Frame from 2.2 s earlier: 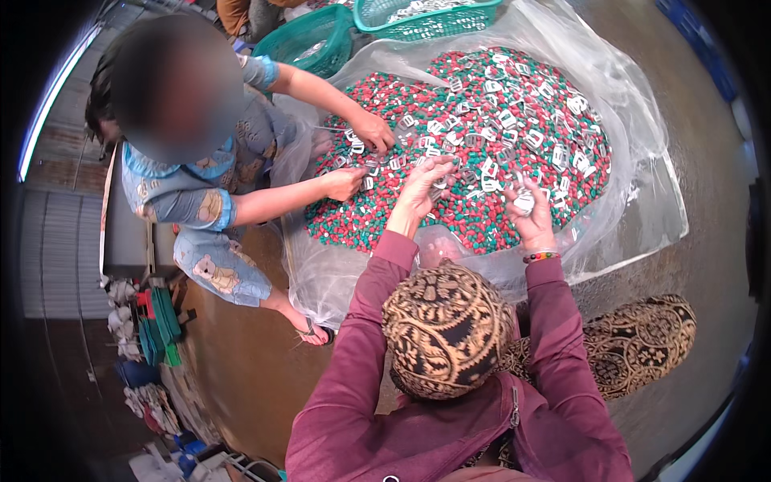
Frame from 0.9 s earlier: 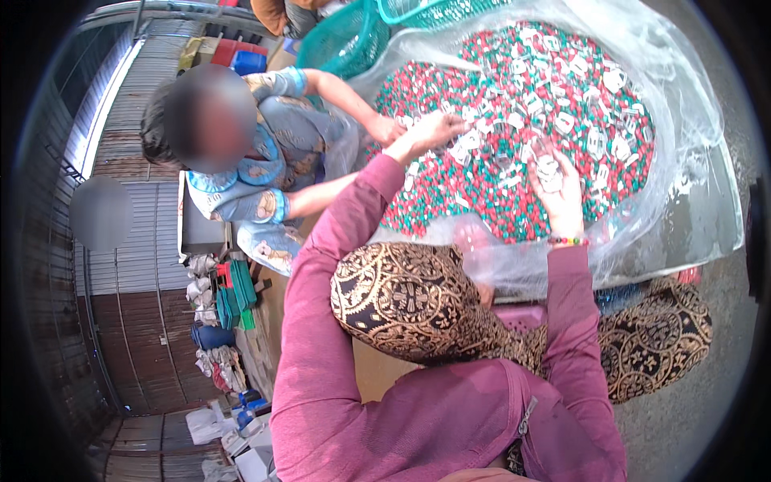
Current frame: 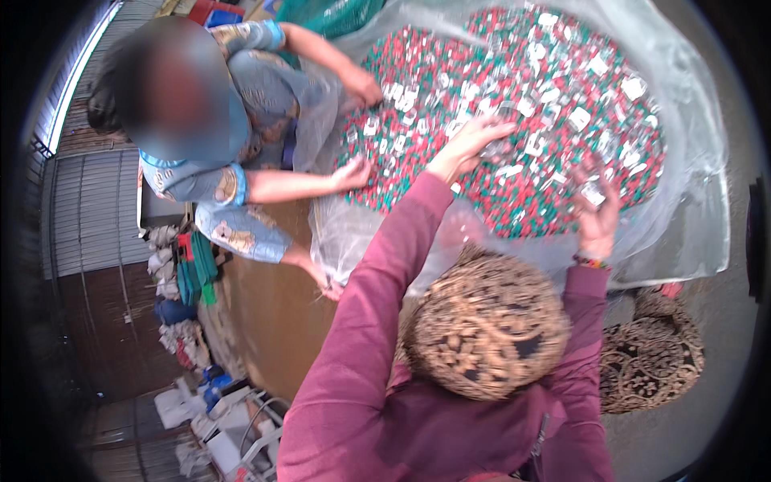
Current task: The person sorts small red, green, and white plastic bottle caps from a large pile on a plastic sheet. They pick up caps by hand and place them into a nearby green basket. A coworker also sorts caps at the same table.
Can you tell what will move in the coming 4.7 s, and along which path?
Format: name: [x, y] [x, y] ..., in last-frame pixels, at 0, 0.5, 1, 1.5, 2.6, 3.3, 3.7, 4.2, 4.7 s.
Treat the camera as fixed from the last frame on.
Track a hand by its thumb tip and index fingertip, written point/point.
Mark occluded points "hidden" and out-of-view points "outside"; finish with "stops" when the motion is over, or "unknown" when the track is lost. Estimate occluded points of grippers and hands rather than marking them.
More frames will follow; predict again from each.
bunch of silver metal buckles: [590, 192] [597, 192] [584, 177] [581, 188] [603, 191] [568, 164] [536, 177] [520, 185] [528, 172]
small bunch of silver metal buckles: [496, 147] hidden hidden hidden hidden [448, 137] [459, 121] [469, 142] [488, 152]
left hand: [510, 131]/[507, 133] [512, 154]/[504, 141] [494, 155]/[487, 138] [499, 152]/[498, 132] [493, 159]/[480, 148] [454, 147]/[452, 127] [458, 123]/[460, 123] [475, 139]/[479, 127] [485, 153]/[488, 144]
right hand: [603, 174]/[595, 151] [604, 174]/[597, 161] [586, 156]/[580, 143] [584, 168]/[578, 148] [612, 173]/[609, 156] [553, 159]/[561, 163] [532, 167]/[530, 144] [518, 163]/[510, 153] [519, 160]/[520, 159]

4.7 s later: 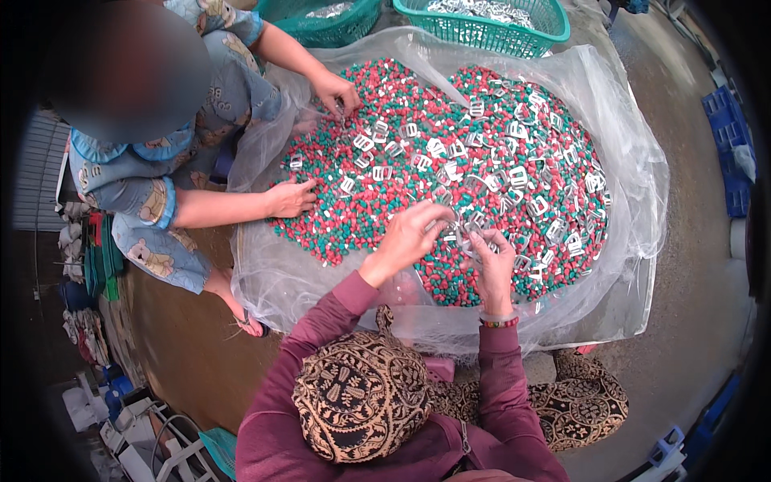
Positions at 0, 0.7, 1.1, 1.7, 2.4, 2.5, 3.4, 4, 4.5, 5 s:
bunch of silver metal buckles: [479, 247] [475, 257] [473, 269] [479, 265] [460, 273] [466, 272] [509, 276] [485, 240] [498, 100] outside
small bunch of silver metal buckles: [448, 224] [444, 245] [380, 185] [431, 244] [438, 248] [451, 245] [466, 209] hidden hidden hidden
left hand: [445, 224]/[450, 216] [450, 231]/[456, 230] [371, 167]/[374, 162] [446, 240]/[460, 228] [436, 252]/[443, 246] [448, 250]/[452, 243] [472, 223]/[476, 206] [490, 256]/[492, 244] [455, 227]/[459, 210] [406, 195]/[406, 177]
right hand: [474, 234]/[474, 233] [471, 249]/[467, 249] [460, 268]/[459, 267] [478, 256]/[473, 223] [450, 263]/[444, 261] [461, 257]/[455, 257] [514, 277]/[513, 242] [500, 226]/[473, 216] [438, 211]/[434, 199] [523, 39]/[524, 44]

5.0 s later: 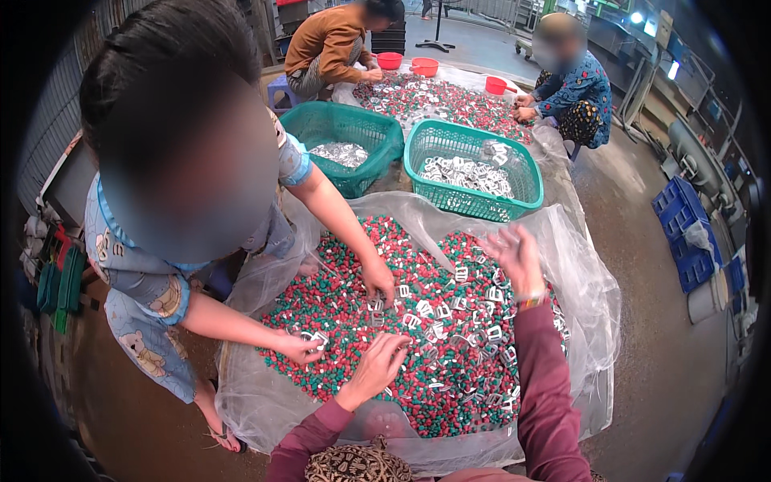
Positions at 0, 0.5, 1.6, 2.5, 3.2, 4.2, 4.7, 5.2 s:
handful of silver metal buckles: hidden hidden hidden hidden [464, 376] [442, 383] [490, 394] [515, 403]
small stack of silver metal buckles: hidden hidden hidden hidden [398, 336] [418, 330] [400, 348] [413, 340]
left hand: [406, 352]/[408, 338] [450, 385]/[475, 379] [415, 362]/[424, 346] [418, 363]/[409, 343] [408, 338]/[406, 336] [424, 337]/[416, 320] [407, 332]/[407, 327] [451, 355]/[458, 349]
right hand: [514, 222]/[510, 219] [557, 353]/[566, 334] [442, 376]/[441, 371] [464, 383]/[465, 369] [456, 371]/[462, 373] [440, 381]/[443, 374] [498, 378]/[498, 380] [524, 397]/[523, 383]

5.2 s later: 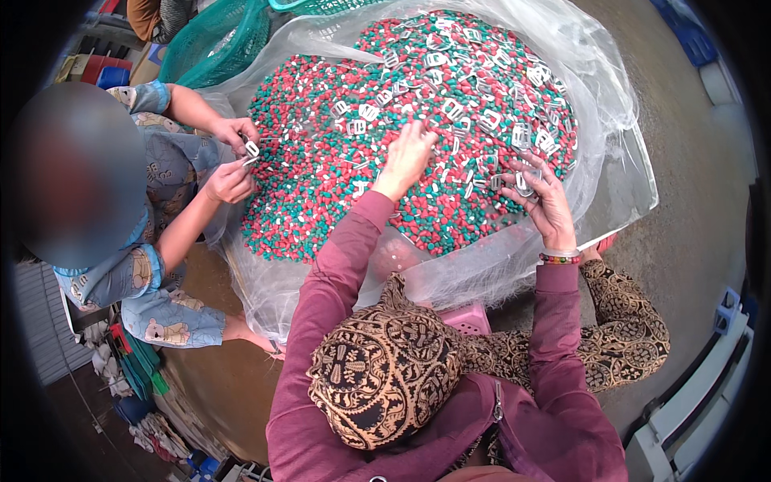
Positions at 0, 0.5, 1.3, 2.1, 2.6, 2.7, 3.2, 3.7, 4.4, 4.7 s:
handful of silver metal buckles: [523, 183] [522, 185] [496, 193] [496, 175] [517, 163] [518, 158] [459, 160] [440, 191] [476, 193] [446, 192]
small stack of silver metal buckles: [357, 151] [369, 137] hidden [395, 150] [414, 134] [409, 137] [387, 149] [416, 180] hidden hidden
left hand: [427, 149]/[432, 139] [365, 135]/[369, 131] [440, 150]/[429, 139] [380, 131]/[392, 127] [424, 139]/[421, 131] [416, 146]/[424, 134] [388, 153]/[395, 142] [434, 193]/[428, 182] [403, 150]/[399, 137] [367, 158]/[365, 142]
right hand: [530, 171]/[524, 154] [524, 170]/[513, 154] [492, 197]/[498, 193] [495, 177]/[496, 169] [510, 152]/[509, 154] [524, 146]/[519, 151] [467, 156]/[454, 133] [441, 174]/[421, 170] [492, 169]/[467, 159] [462, 168]/[437, 158]

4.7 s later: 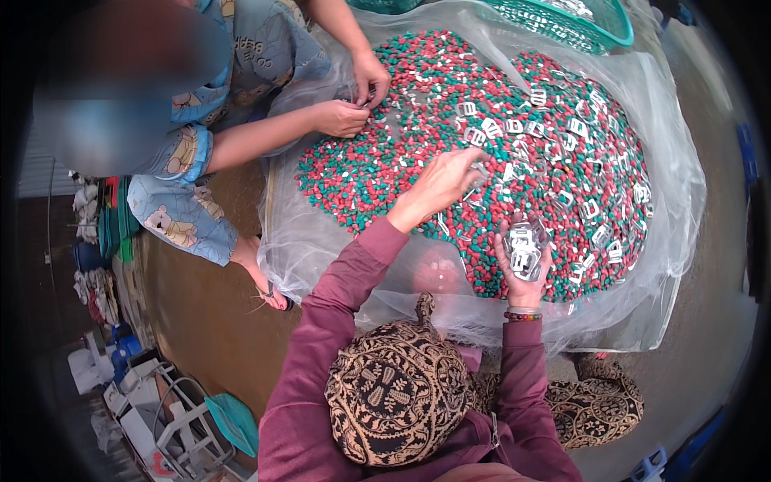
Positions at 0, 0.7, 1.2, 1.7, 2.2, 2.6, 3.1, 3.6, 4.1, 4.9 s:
handful of silver metal buckles: [524, 247] [529, 230] [546, 241] [525, 242] [538, 253] [509, 242] [599, 4] hidden hidden hidden
few silver metal buckles: hidden hidden hidden hidden hidden hidden hidden hidden [501, 258] [514, 192]
left hand: [481, 178]/[486, 162] [496, 147]/[498, 135] [490, 137]/[497, 120] [527, 196]/[531, 182] [471, 121]/[471, 109] [506, 228]/[523, 204] [475, 188]/[482, 171] [439, 221]/[437, 208] [476, 195]/[477, 185] [462, 154]/[461, 146]
right hand: [548, 235]/[534, 215] [555, 216]/[541, 194] [570, 227]/[559, 205] [552, 223]/[535, 201] [560, 238]/[550, 218] [530, 218]/[516, 205] [619, 12]/outside [626, 182]/[630, 168] [495, 265]/[502, 250] [506, 195]/[509, 175]

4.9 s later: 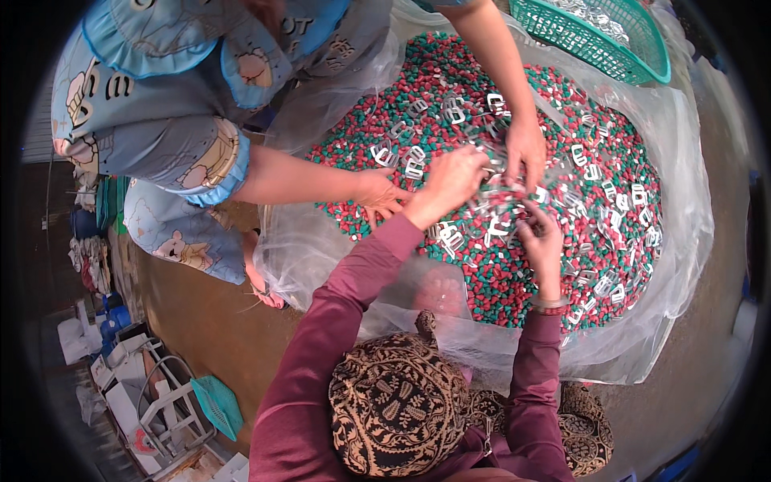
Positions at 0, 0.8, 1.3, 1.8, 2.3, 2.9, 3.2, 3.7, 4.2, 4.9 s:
few silver metal buckles: [530, 221] [523, 229] [519, 235] [521, 234] [511, 217] [480, 237] [491, 246] [488, 252] [496, 248] [521, 271]
few silver metal buckles: hidden hidden hidden [435, 200] [481, 212] [465, 215] [471, 224] [475, 228] [480, 222] [446, 209]
left hand: [484, 175]/[484, 166] [443, 199]/[438, 180] [450, 198]/[439, 192] [429, 193]/[444, 176] [481, 224]/[480, 210] [464, 218]/[472, 207] [471, 230]/[476, 220] [476, 232]/[480, 222] [470, 219]/[470, 214] [434, 202]/[448, 186]
right hand: [522, 223]/[527, 202] [500, 237]/[510, 211] [530, 231]/[529, 222] [521, 233]/[527, 217] [502, 220]/[509, 203] [479, 233]/[476, 216] [496, 241]/[491, 229] [494, 243]/[489, 231] [502, 237]/[498, 224] [524, 275]/[527, 248]

